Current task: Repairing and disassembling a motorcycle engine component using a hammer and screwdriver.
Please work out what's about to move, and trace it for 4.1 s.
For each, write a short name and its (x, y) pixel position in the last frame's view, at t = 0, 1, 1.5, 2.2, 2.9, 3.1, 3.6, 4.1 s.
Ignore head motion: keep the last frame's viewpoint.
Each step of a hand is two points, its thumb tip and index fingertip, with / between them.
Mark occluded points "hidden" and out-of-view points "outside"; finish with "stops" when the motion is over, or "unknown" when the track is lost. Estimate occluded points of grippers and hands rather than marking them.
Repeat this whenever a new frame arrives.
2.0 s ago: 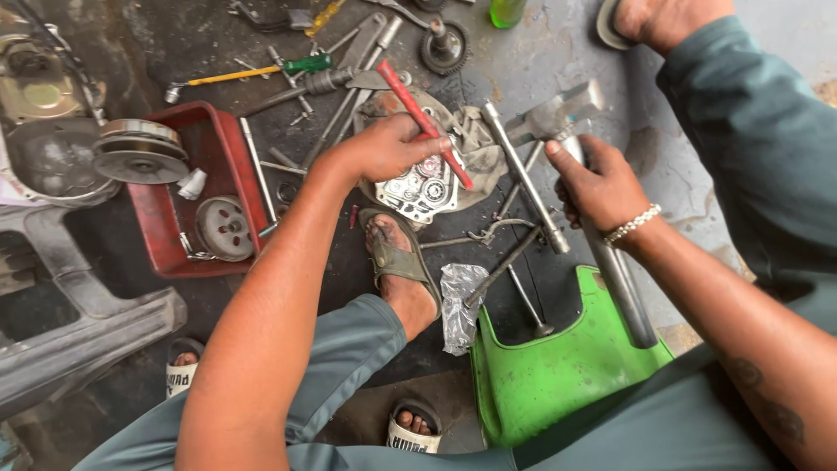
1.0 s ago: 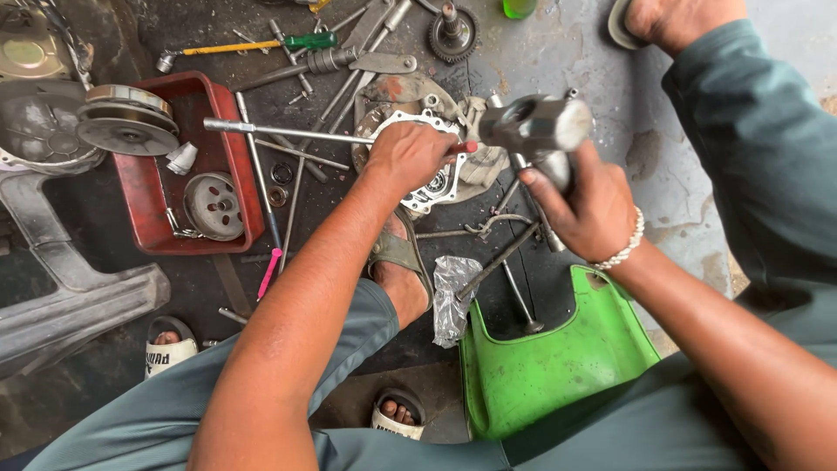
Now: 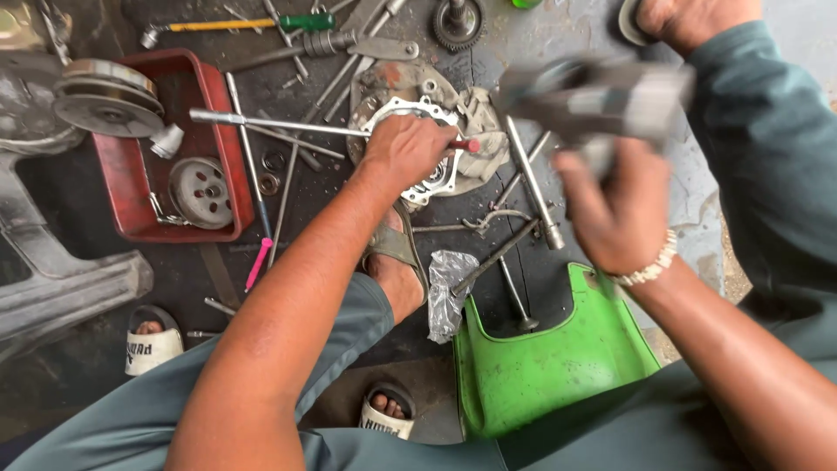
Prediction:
steel hammer with metal handle: (599, 144) (569, 128) (588, 150) (550, 155) (513, 158) (511, 162) (640, 178) (586, 114)
T-wrench with red handle: (418, 140) (400, 149) (398, 126) (405, 130) (416, 134) (416, 131) (419, 130) (409, 124)
left hand: (454, 147)/(444, 138) (432, 156)/(432, 161) (436, 140)/(424, 132) (438, 142)/(441, 136) (456, 149)/(439, 143) (460, 148)/(441, 142) (455, 145)/(440, 142) (467, 135)/(436, 132)
right hand: (551, 161)/(568, 148) (534, 137)/(563, 103) (553, 142)/(576, 133) (522, 163)/(544, 128) (493, 173)/(519, 147) (492, 177)/(520, 152) (513, 183)/(539, 164) (536, 130)/(569, 128)

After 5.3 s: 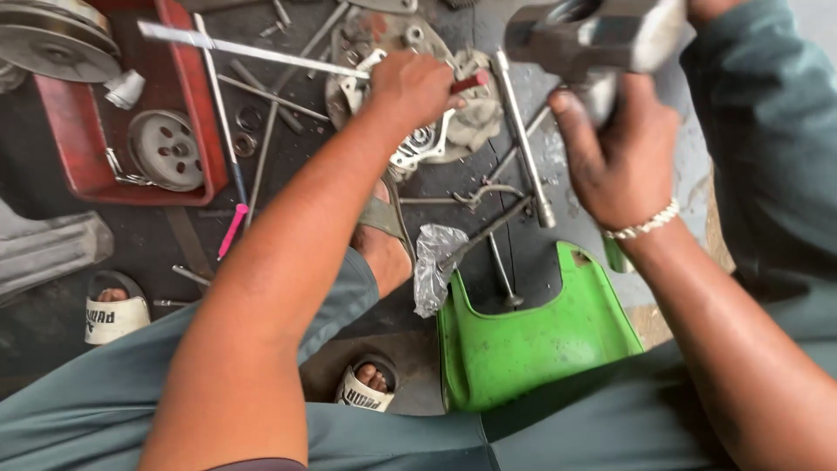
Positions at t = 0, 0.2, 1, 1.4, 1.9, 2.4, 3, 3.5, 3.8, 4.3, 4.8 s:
steel hammer with metal handle: (596, 85) (572, 108) (725, 78) (556, 86) (552, 113) (550, 120) (615, 85) (547, 108) (523, 134) (510, 130) (538, 120)
T-wrench with red handle: (418, 85) (415, 71) (415, 86) (410, 79) (407, 95) (405, 104) (398, 110) (393, 106) (406, 104) (400, 98) (390, 95)
left hand: (462, 107)/(434, 95) (461, 96)/(432, 79) (438, 98)/(424, 99) (432, 92)/(428, 100) (427, 99)/(425, 110) (423, 100)/(419, 111) (423, 109)/(414, 113) (424, 105)/(413, 108) (421, 104)/(418, 110) (412, 95)/(409, 105) (406, 93)/(404, 99)
right hand: (557, 95)/(590, 80) (540, 120)/(572, 92) (606, 136)/(623, 129) (527, 118)/(573, 111) (519, 133)/(556, 134) (523, 136)/(556, 121) (565, 91)/(596, 100) (517, 127)/(554, 120) (493, 146)/(531, 132) (499, 160)/(514, 138) (497, 149)/(526, 122)

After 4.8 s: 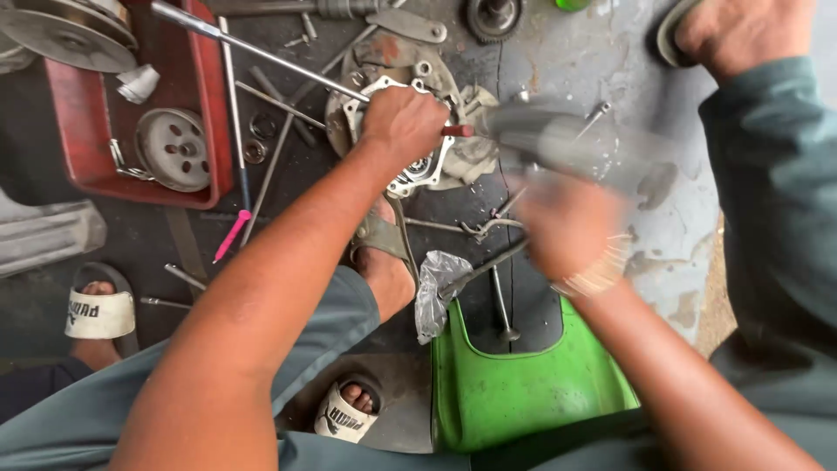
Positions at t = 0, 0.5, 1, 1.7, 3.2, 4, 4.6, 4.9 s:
steel hammer with metal handle: (556, 160) (512, 204) (530, 229) outside stops
T-wrench with red handle: (411, 119) (409, 113) (368, 21) (257, 15) (373, 365) (354, 198) (429, 192) (477, 167)
small steel ball bearing: hidden hidden (440, 68) (566, 86) hidden (579, 299) (581, 371) (608, 398)
left hand: (427, 119)/(424, 124) (441, 136)/(421, 125) (412, 30)/(401, 55) outside/(381, 25) (564, 407)/(436, 364) (404, 186)/(421, 157) (512, 127)/(535, 130) (684, 132)/(497, 161)
right hand: (517, 186)/(545, 162) (489, 210)/(522, 205) (498, 218)/(526, 215) (654, 209)/(653, 127) (596, 254)/(560, 338) (538, 362)/(561, 219) (605, 370)/(581, 292) (613, 410)/(606, 336)

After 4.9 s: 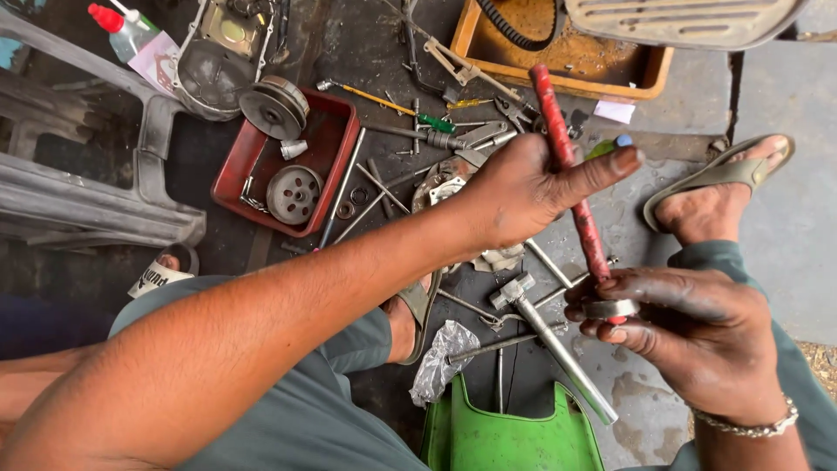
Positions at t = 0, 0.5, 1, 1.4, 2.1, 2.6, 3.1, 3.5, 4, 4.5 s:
steel hammer with metal handle: (549, 340) (549, 340) (561, 334) (600, 281) (628, 205) (646, 207) (615, 275) (581, 259) (579, 298) (578, 308)
T-wrench with red handle: (573, 183) (560, 176) (546, 229) (526, 227) (527, 233) (516, 234) (511, 226) (496, 234) (514, 189) (379, 153)
long dark steel axle bolt: (500, 345) (500, 345) (500, 345) (500, 345) (500, 345) (500, 345) (500, 345) (500, 345) (500, 345) (519, 359)
small steel ball bearing: (611, 309) (613, 239) (576, 232) (551, 220) (551, 216) (546, 218) (553, 206) (560, 195) (569, 179) (467, 207)
left hand: (643, 165)/(573, 194) (602, 202)/(589, 211) (566, 223)/(552, 229) (537, 211)/(527, 224) (538, 220)/(530, 220) (530, 220)/(525, 215) (519, 212)/(515, 217) (516, 209)/(513, 222) (527, 162)/(518, 162) (444, 153)/(405, 181)
right hand: (611, 338)/(610, 291) (632, 261)/(639, 237) (554, 357)/(561, 347) (571, 290)/(574, 308) (633, 256)/(614, 287) (653, 233)/(630, 268) (602, 261)/(604, 300) (569, 254)/(562, 287) (553, 304)/(576, 311) (551, 331)/(548, 329)

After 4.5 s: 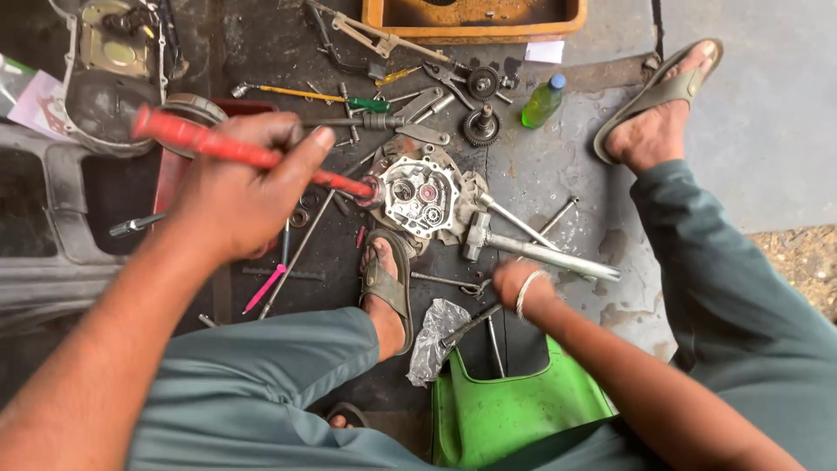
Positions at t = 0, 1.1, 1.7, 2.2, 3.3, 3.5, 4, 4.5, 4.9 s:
T-wrench with red handle: (251, 154) (395, 107) (377, 148) (378, 137) (365, 139) (363, 135) (380, 135) (357, 99) (261, 74)
long dark steel axle bolt: (476, 322) (441, 280) (473, 258) (527, 251) (498, 267) (495, 265) (485, 259) (466, 246) (471, 246)
small steel ball bearing: (370, 192) (432, 168) hidden hidden (417, 184) (410, 180) (420, 180) (411, 139) (400, 89)
left hand: (326, 139)/(294, 179) (418, 90)/(412, 142) (424, 161)/(396, 181) (410, 149)/(373, 171) (409, 156)/(396, 161) (397, 142)/(380, 147) (415, 150)/(397, 157) (392, 82)/(373, 101) (262, 28)/(278, 92)
right hand: (506, 284)/(503, 282) (515, 277)/(524, 276) (558, 262)/(580, 260) (578, 261)/(590, 269) (593, 266)/(591, 267) (705, 226)/(726, 225) (667, 225)/(673, 238) (579, 247)/(561, 273) (543, 258)/(551, 269)

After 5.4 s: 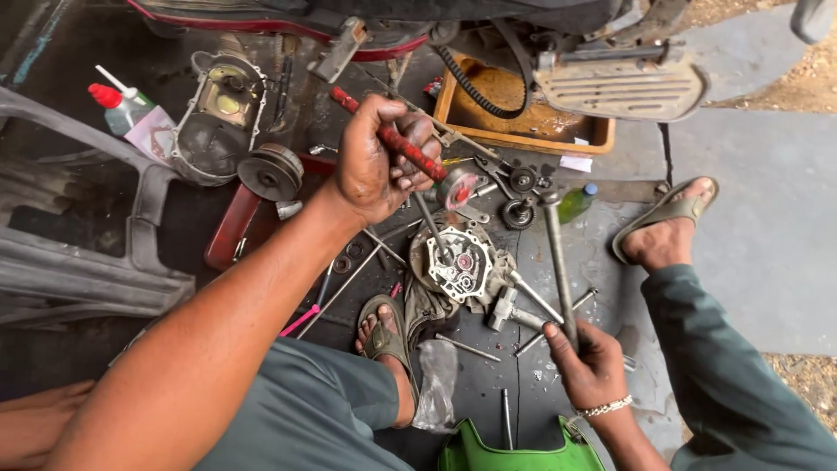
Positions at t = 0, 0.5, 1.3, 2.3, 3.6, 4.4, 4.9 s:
T-wrench with red handle: (399, 144) (488, 252) (518, 243) (530, 256) (401, 193) (425, 196) (422, 200)
long dark steel axle bolt: (561, 272) (627, 271) (679, 270) (696, 298) (551, 258) (721, 258) hidden
small steel ball bearing: (458, 190) (547, 330) (578, 320) (601, 309) (434, 249) (450, 252) (443, 241)
left hand: (400, 99)/(389, 152) (514, 232)/(486, 258) (547, 229)/(529, 254) (572, 270)/(575, 285) (419, 201)/(403, 220) (442, 203)/(411, 222) (442, 210)/(410, 224)
right hand: (550, 330)/(556, 351) (558, 348)/(549, 304) (583, 331)/(570, 303) (637, 290)/(609, 304) (583, 286)/(595, 274) (651, 282)/(658, 276) (639, 281)/(651, 280)

